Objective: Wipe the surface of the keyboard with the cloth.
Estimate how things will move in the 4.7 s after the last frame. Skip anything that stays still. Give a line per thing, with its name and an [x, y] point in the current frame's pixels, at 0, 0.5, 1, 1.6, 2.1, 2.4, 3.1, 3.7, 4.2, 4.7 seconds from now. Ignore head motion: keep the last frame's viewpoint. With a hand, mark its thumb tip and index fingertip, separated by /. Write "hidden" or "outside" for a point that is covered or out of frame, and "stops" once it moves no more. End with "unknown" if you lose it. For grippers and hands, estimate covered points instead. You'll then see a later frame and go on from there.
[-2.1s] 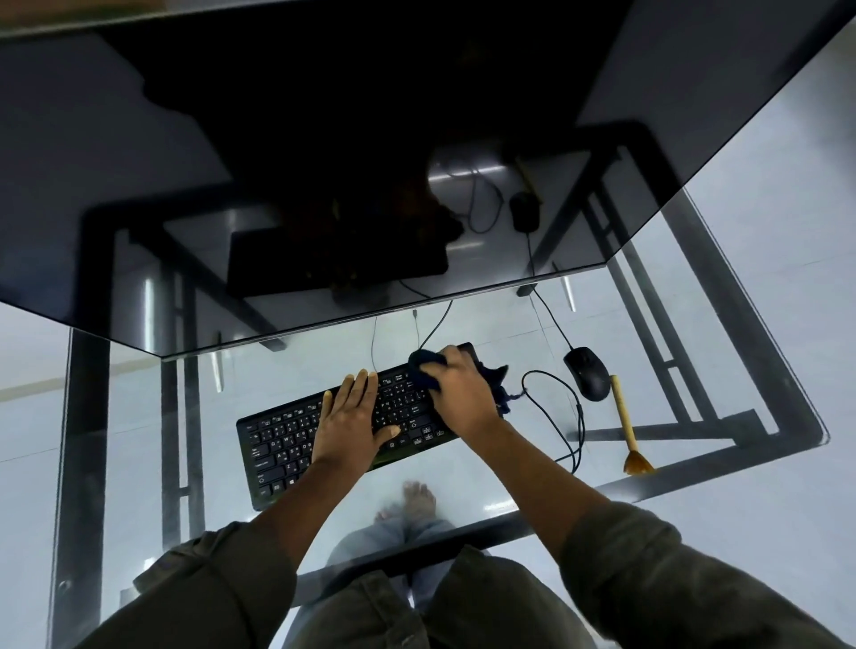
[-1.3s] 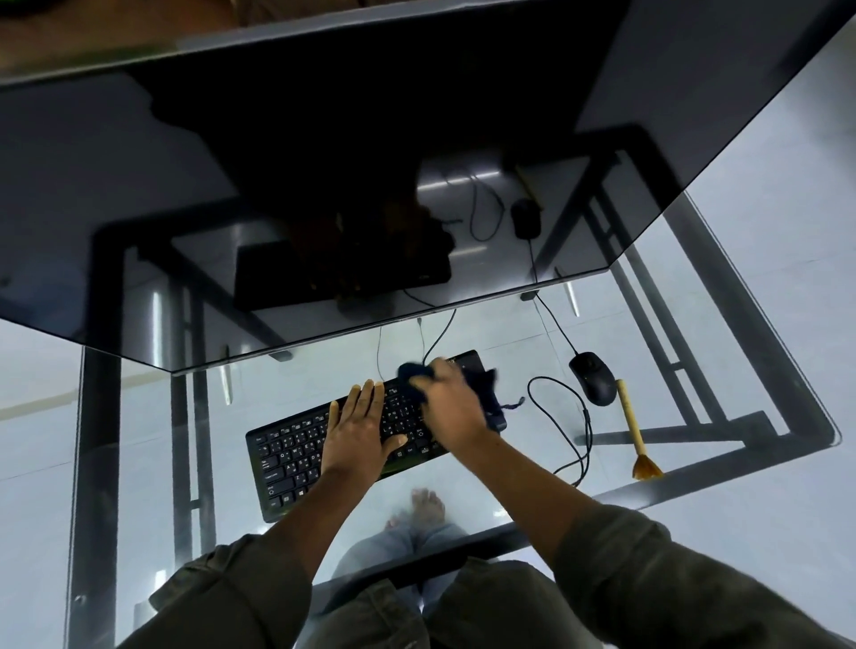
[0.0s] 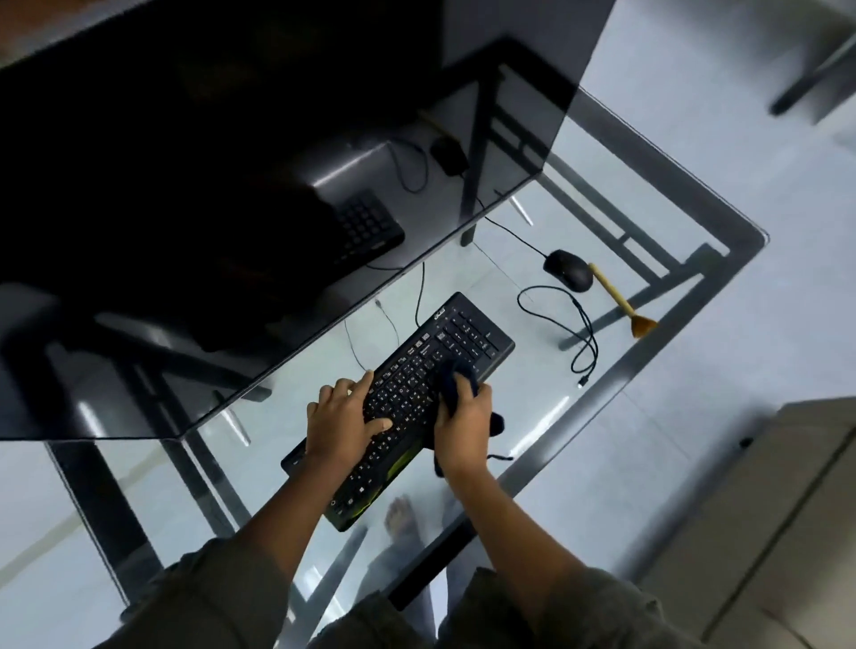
dark blue cloth: [456, 405] [504, 370] [496, 376] [428, 453] [472, 399] [410, 486] [415, 469] [388, 508] [379, 521] [418, 466]
left hand: [388, 417]/[364, 370] [387, 417]/[363, 370] [387, 417]/[363, 370] [387, 418]/[363, 370] [388, 417]/[364, 369] [381, 420]/[358, 377] [343, 435]/[329, 405] stops
right hand: [443, 400]/[451, 372] [513, 348]/[526, 337] [509, 347]/[520, 342] [434, 425]/[447, 408] [474, 386]/[486, 372] [412, 458]/[420, 433] [427, 436]/[442, 417] [400, 466]/[413, 445] [378, 491]/[388, 467] [411, 448]/[425, 424]

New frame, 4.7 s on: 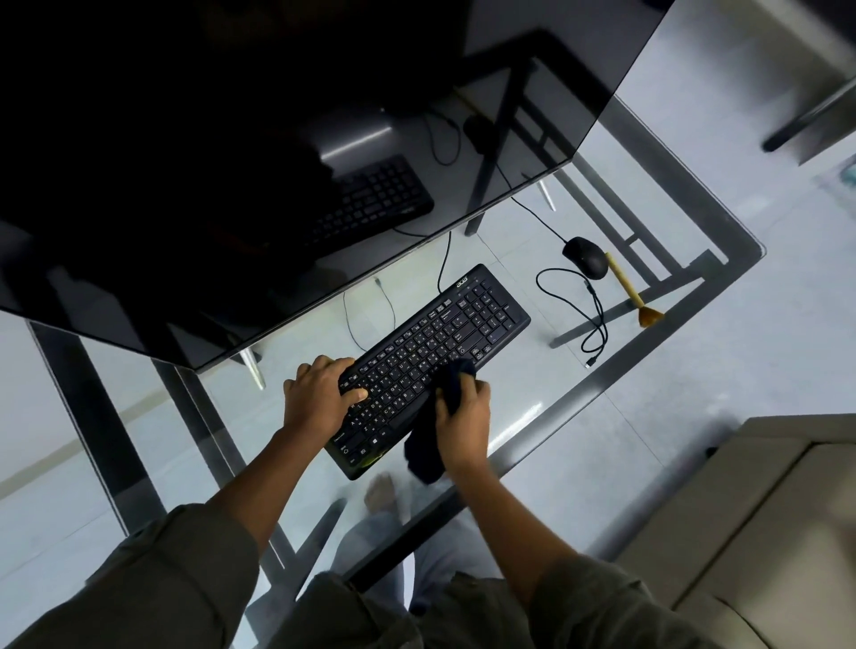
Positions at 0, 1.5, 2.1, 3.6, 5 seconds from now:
dark blue cloth: [435, 422] [358, 528] [382, 498] [352, 541] [314, 485]
left hand: [361, 388]/[347, 359] [374, 487]/[360, 459] [415, 436]/[407, 423] [356, 485]/[343, 474] [315, 434]/[306, 424]
right hand: [430, 403]/[443, 383] [452, 396]/[380, 340] stops

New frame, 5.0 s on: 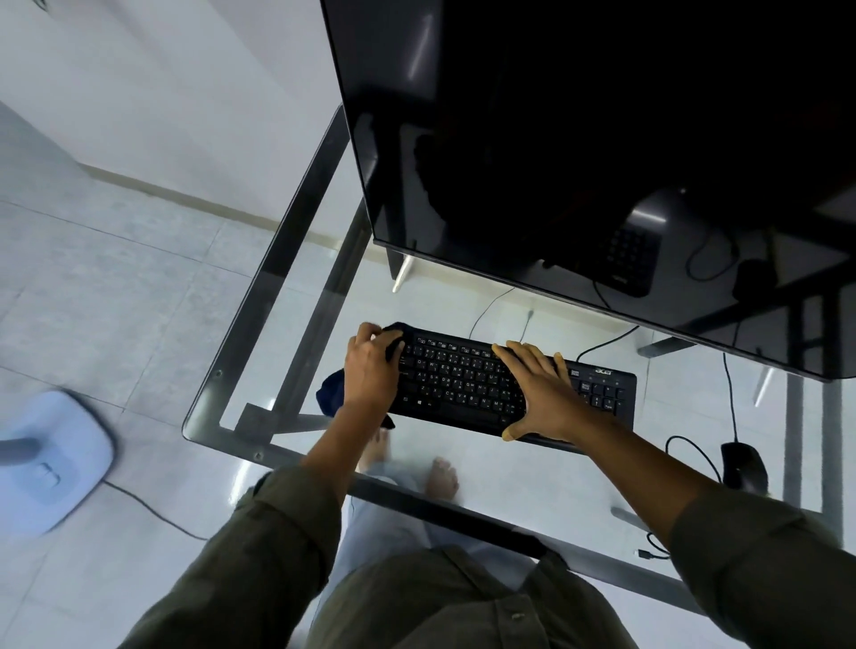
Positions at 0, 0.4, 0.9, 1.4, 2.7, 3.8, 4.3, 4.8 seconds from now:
dark blue cloth: [358, 381] [372, 449] [404, 372] [501, 391] [537, 399] [578, 398] [436, 365] [535, 410]
left hand: [393, 352]/[395, 341] [381, 400]/[382, 388] [445, 379]/[407, 340] [515, 426]/[548, 392] [451, 382]/[446, 347] [437, 395]/[433, 358] [395, 393]/[391, 356] [450, 381]/[454, 343]
right hand: [502, 440]/[498, 345] [503, 439]/[498, 343] [505, 439]/[512, 351] [580, 443]/[633, 376] [525, 400]/[566, 375] [582, 401]/[600, 376] [454, 383]/[454, 337] [556, 412]/[574, 402]

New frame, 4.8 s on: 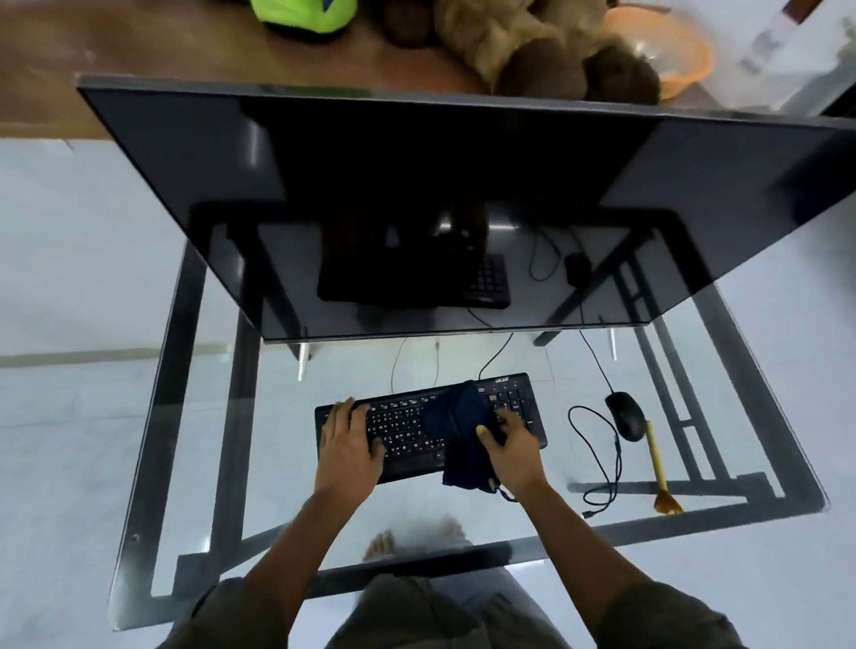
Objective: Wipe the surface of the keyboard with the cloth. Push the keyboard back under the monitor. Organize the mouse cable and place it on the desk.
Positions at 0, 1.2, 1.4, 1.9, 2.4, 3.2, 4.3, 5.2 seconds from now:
black keyboard: [429, 430] [429, 430] [429, 430] [438, 428] [432, 409] [425, 340] [432, 349] [465, 350]
dark blue cloth: [464, 434] [684, 437] [703, 436] stops
black USB cable: [597, 459] [597, 459] [597, 459] [597, 459] [597, 459] [597, 459] [577, 464] [575, 385]
left hand: [379, 442]/[371, 407] [713, 417]/[700, 393] [670, 407]/[659, 382] [398, 431]/[368, 418] [361, 433]/[330, 444] [371, 372]/[335, 358] [467, 403]/[444, 368] [553, 340]/[561, 346]
right hand: [476, 429]/[488, 414] [751, 432]/[741, 426] [710, 416]/[705, 407] [530, 430]/[541, 416] [520, 420]/[525, 422] [512, 377]/[525, 353] [595, 447]/[595, 450] [586, 350]/[576, 391]

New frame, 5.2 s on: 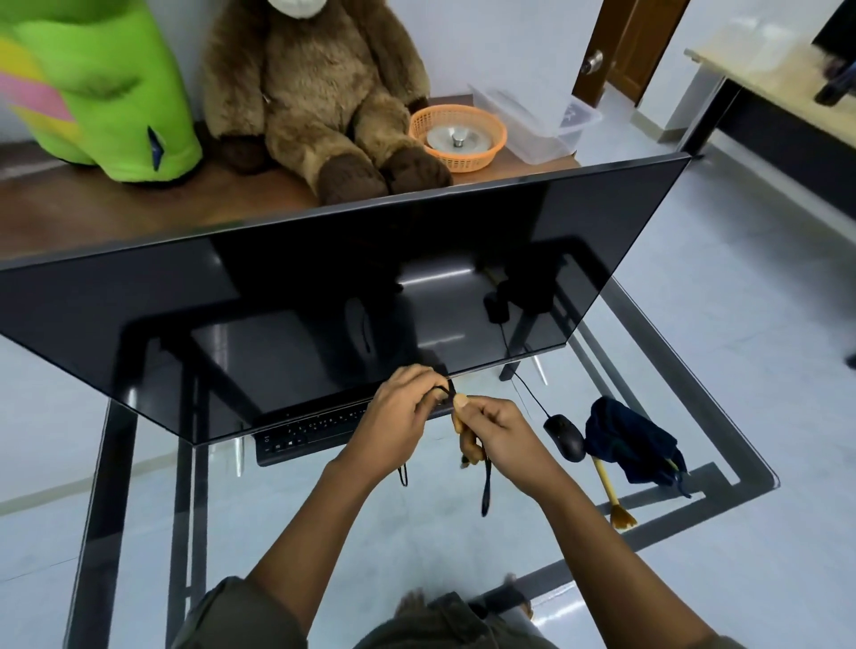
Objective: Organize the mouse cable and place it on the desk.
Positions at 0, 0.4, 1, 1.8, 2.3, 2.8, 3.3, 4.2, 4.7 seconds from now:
black USB cable: [461, 428] [416, 419] [435, 392] [453, 396] [406, 377] [430, 384] [455, 353] [424, 409] [448, 416]
left hand: [436, 390]/[445, 394] [365, 392]/[373, 404] [427, 410]/[445, 416] [444, 409]/[408, 444] [392, 332]/[376, 385] [427, 380]/[386, 429] [408, 370]/[380, 419] [432, 391]/[440, 379] [445, 416]/[459, 381]
right hand: [457, 395]/[460, 434] [457, 414]/[482, 449] [457, 362]/[466, 401] [480, 311]/[464, 320] [415, 358]/[430, 413] [428, 361]/[439, 403] [471, 326]/[459, 364] [440, 418]/[456, 434] [461, 404]/[475, 425]

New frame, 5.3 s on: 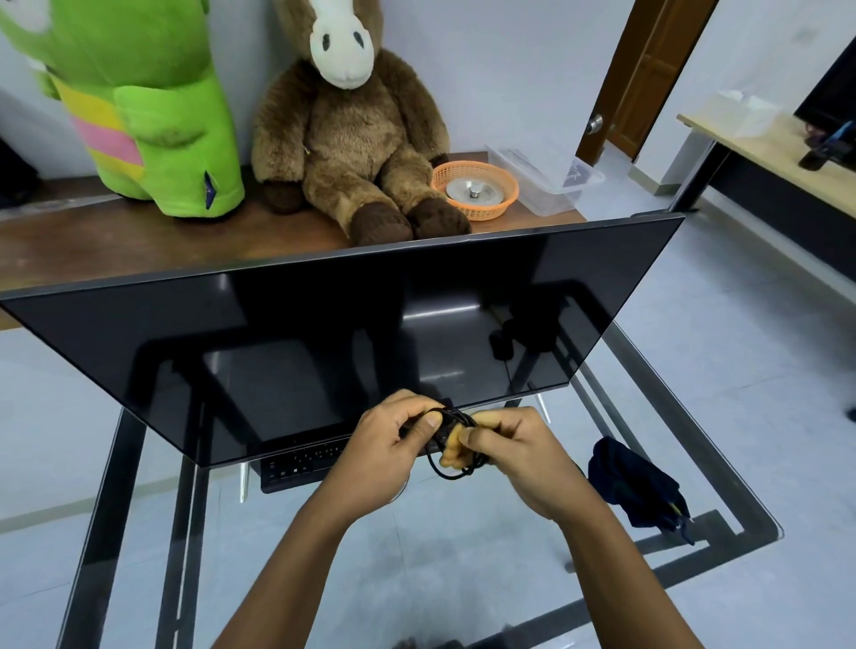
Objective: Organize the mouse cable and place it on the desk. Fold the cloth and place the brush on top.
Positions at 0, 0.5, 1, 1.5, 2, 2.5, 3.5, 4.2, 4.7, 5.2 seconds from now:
dark blue cloth: [637, 484] [637, 484] [637, 484] [637, 484] [637, 484] [637, 484] [637, 484] [637, 484] [611, 480] [625, 491]
black USB cable: [453, 443] [450, 446] [451, 447] [452, 448] [459, 447] [460, 452] [503, 441] [490, 415] stops
black wired mouse: [570, 473] [570, 473] [570, 473] [570, 473] [570, 473] [570, 473] [567, 471] [524, 414] stops
left hand: [436, 414]/[452, 423] [433, 419]/[439, 447] [426, 424]/[447, 438] [429, 426]/[450, 443] [431, 438]/[434, 457] [455, 437]/[445, 458] [489, 444]/[495, 446] [481, 424]/[482, 428] [541, 444]/[539, 442] [626, 464]/[605, 458]
right hand: [461, 436]/[449, 454] [465, 431]/[456, 427] [466, 434]/[452, 422] [463, 444]/[449, 429] [469, 436]/[456, 427] [471, 444]/[454, 438] [571, 475]/[567, 452] [527, 414]/[525, 408] [636, 456]/[633, 447] [669, 491]/[663, 478]

